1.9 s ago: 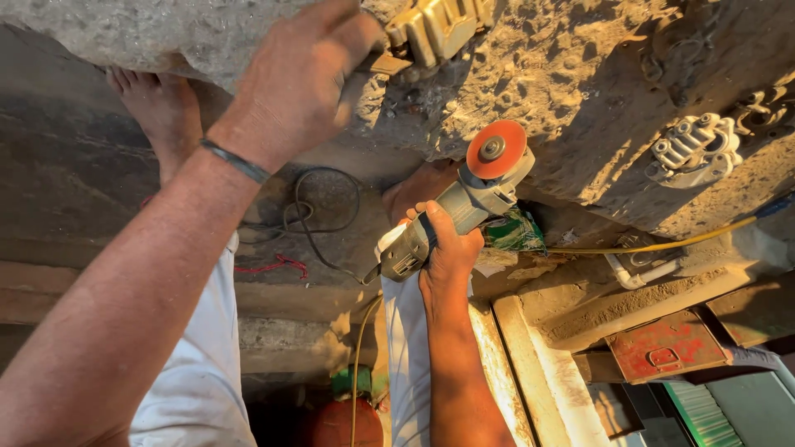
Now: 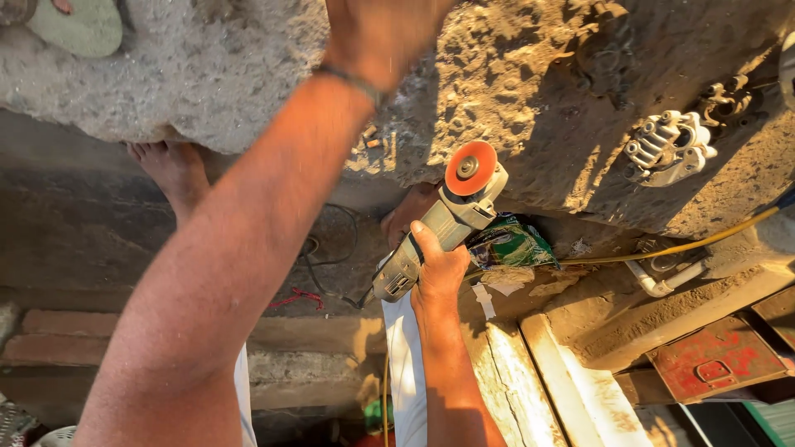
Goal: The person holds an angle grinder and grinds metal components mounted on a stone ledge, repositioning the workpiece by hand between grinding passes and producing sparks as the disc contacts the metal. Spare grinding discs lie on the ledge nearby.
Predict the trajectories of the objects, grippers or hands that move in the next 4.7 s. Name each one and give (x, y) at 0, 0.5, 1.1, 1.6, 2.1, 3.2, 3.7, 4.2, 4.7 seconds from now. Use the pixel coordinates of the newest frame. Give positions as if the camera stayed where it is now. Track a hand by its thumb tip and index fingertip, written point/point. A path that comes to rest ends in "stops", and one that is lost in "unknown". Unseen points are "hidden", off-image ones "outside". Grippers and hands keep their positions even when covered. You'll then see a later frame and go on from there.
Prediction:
angle grinder with orange disc: (441, 223) (458, 220) (459, 218) (432, 217) (432, 223) (438, 211) (439, 205) stops
brass-colored brake caliper casting: hidden (423, 5) (423, 5) (331, 25) (446, 59) hidden hidden (452, 96) (453, 96)
dark metal pliers: hidden hidden (373, 31) (254, 40) (394, 87) hidden hidden (408, 101) (412, 101)
right hand: (419, 225)/(428, 216) (434, 219)/(436, 214) (435, 218)/(434, 216) (406, 221)/(410, 218) (410, 226)/(412, 222) (406, 223)/(428, 211) (410, 218)/(430, 208) stops

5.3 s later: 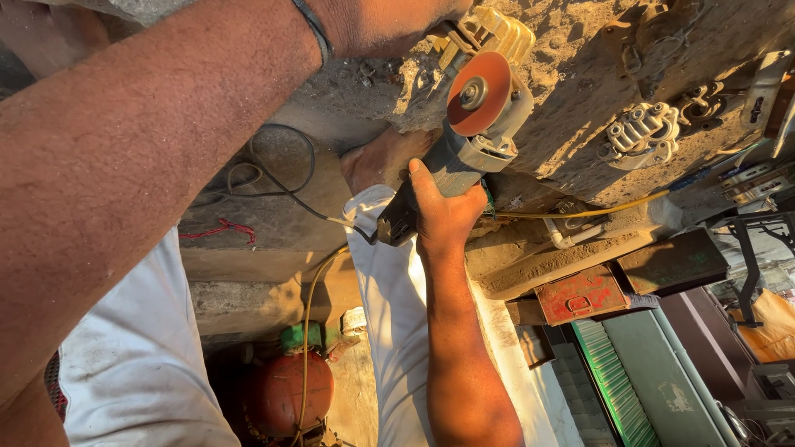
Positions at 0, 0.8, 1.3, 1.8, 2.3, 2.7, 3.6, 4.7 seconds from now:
angle grinder with orange disc: (452, 159) (452, 160) (453, 164) (451, 166) (449, 167) (448, 168) (448, 169) (435, 175)
brass-colored brake caliper casting: (492, 37) (492, 39) (486, 56) (489, 58) (487, 57) (486, 58) (485, 62) (481, 64)
dark metal pliers: (457, 32) (461, 31) (460, 45) (462, 47) stops
left hand: outside/(415, 23) (421, 38)/(410, 35) (426, 37)/(434, 22) (423, 39)/(417, 36) (421, 32)/(436, 18) (419, 27)/(441, 12) (422, 30)/(422, 26) (445, 30)/(439, 30)
right hand: (416, 165)/(432, 156) (416, 165)/(431, 157) (419, 166)/(434, 155) (416, 171)/(429, 164) (415, 171)/(427, 167) (413, 173)/(425, 167) (413, 174)/(426, 166) (401, 179)/(414, 173)

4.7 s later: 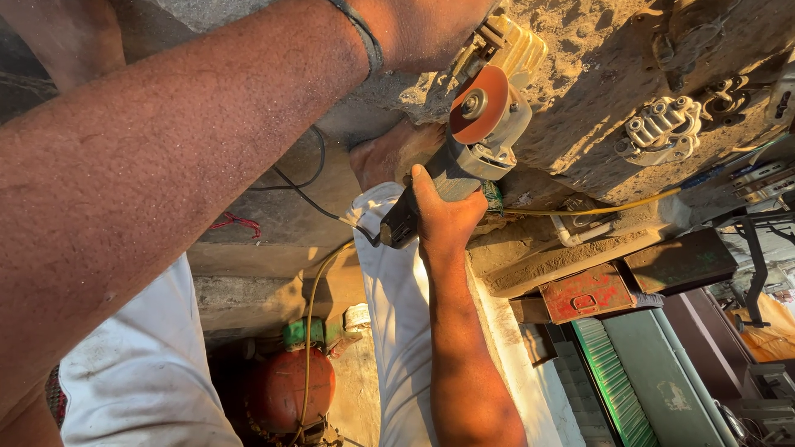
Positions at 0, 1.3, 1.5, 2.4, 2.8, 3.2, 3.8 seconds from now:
brass-colored brake caliper casting: (507, 50) (514, 51) (517, 53) stops
left hand: (471, 13)/(463, 13) outside/(472, 8) outside/(482, 15) (498, 9)/(479, 53) (485, 28)/(480, 50) (491, 27)/(505, 34) outside/(497, 31)

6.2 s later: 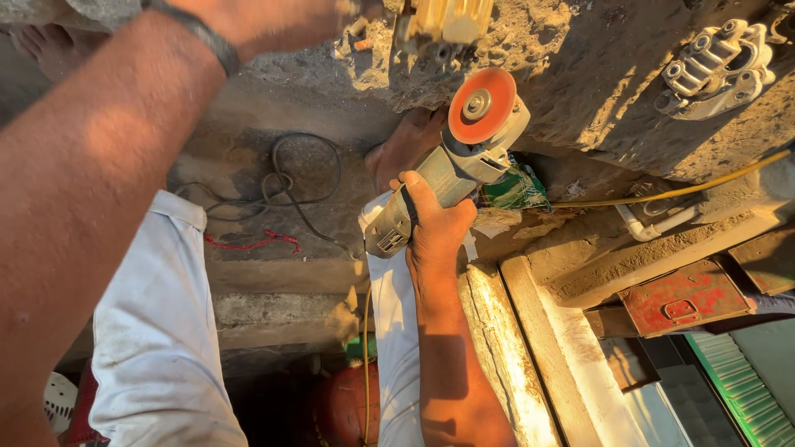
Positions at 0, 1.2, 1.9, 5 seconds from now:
angle grinder with orange disc: (445, 171) (485, 183) (469, 186) (422, 127)
right hand: (412, 177)/(419, 169) (439, 179)/(444, 175) (446, 183)/(451, 176) (386, 145)/(394, 142)

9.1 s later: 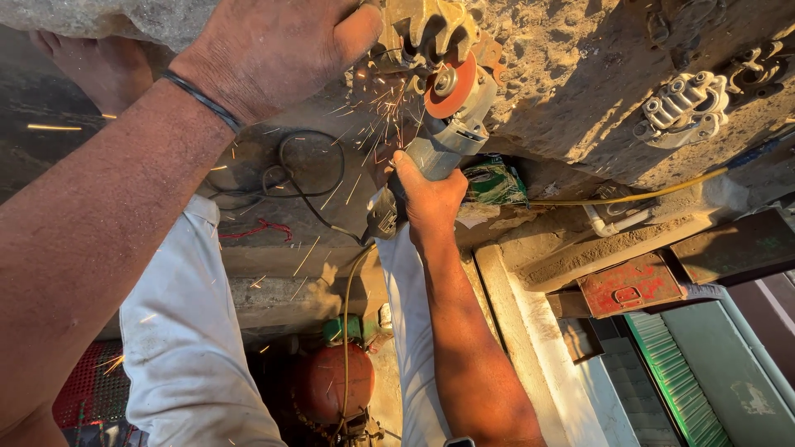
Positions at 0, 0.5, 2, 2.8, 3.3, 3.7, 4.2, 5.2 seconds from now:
angle grinder with orange disc: (436, 148) (434, 148) (446, 170) (459, 138) (563, 55) (511, 103) (465, 164) (459, 142)
brass-colored brake caliper casting: (422, 32) (422, 34) (416, 13) (445, 30) (445, 30) (445, 30) (445, 30) (432, 30)
left hand: (338, 28)/(345, 16) (337, 27)/(341, 18) (332, 28)/outside (326, 8)/outside (360, 61)/(336, 22) (181, 31)/outside (117, 7)/outside (356, 50)/outside
right hand: (400, 156)/(408, 151) (397, 157)/(404, 154) (419, 175)/(418, 167) (433, 146)/(432, 145) (548, 48)/(532, 50) (479, 112)/(481, 109) (438, 161)/(440, 157) (434, 149)/(436, 140)

